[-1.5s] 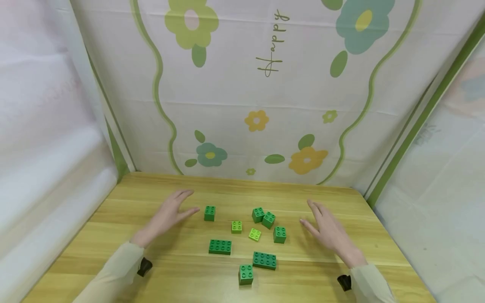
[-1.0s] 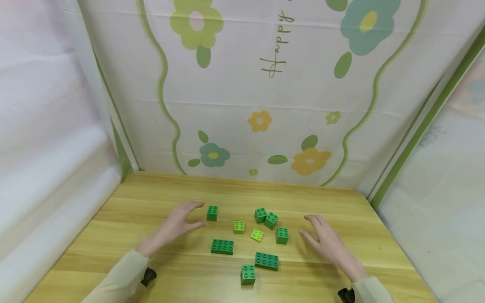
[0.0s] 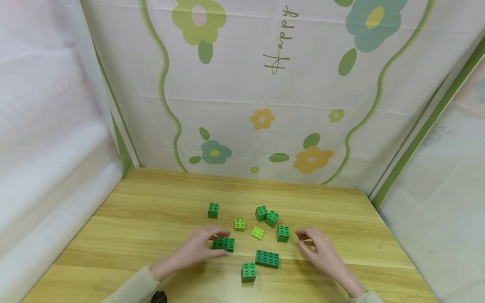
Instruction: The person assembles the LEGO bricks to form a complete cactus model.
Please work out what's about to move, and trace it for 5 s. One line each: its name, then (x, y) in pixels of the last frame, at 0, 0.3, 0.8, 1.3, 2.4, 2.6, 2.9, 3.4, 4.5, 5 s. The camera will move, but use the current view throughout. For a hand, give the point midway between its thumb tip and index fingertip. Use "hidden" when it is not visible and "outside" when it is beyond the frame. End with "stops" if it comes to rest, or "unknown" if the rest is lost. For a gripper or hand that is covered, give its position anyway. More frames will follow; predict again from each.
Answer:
long dark green LEGO brick: (268, 258) (268, 258) (268, 258) (267, 258) (269, 259) (269, 258) (271, 256) (268, 255) (259, 261) (258, 263)
left hand: (229, 248) (236, 261) (244, 275) (246, 276) (247, 272) stops
right hand: (297, 240) (292, 248) (282, 256) (274, 260) (268, 263) (268, 263) (270, 259) (267, 258) (257, 264) (255, 266)

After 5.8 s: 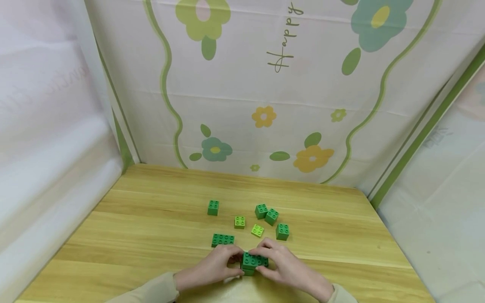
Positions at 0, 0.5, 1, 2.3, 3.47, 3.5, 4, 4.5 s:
left hand: (246, 270) (247, 269) (246, 269) (246, 269) (245, 269) (245, 269) (245, 269) (242, 255)

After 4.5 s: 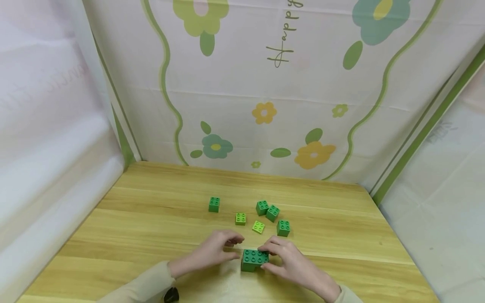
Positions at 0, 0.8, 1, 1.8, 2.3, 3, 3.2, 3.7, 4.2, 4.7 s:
lime green square LEGO brick: (240, 218) (240, 218) (240, 218) (241, 219) (241, 219) (241, 218) (240, 218) (241, 219) (242, 227) (243, 236)
left hand: (242, 252) (239, 223) (239, 220) (241, 220) (241, 221) (241, 219) (241, 219) (241, 221) (243, 230) (244, 238)

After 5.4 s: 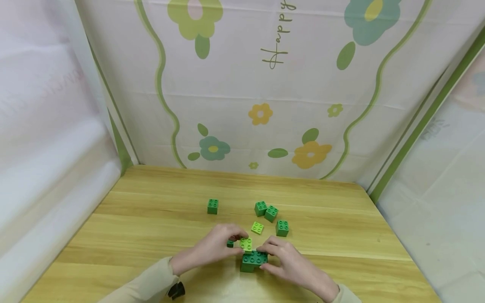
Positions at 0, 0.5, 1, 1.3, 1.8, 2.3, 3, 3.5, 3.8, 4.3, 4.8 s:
lime green square LEGO brick: (246, 245) (248, 248) (249, 251) stops
left hand: (247, 248) (249, 252) (251, 254) (250, 255) (250, 257) (250, 258) (250, 260) (251, 260) (251, 259) (251, 259) (241, 249)

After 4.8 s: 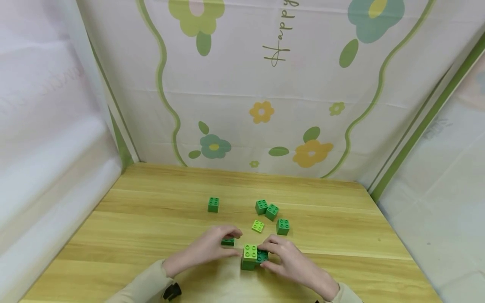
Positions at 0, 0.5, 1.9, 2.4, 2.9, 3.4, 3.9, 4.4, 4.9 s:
long dark green LEGO brick: (227, 241) (227, 241) (223, 239) (223, 239) (225, 238) (230, 238) (234, 238) (235, 237) (240, 242)
left hand: (242, 248) (228, 237) (224, 240) (224, 241) (226, 239) (231, 239) (234, 239) (236, 240) (241, 246)

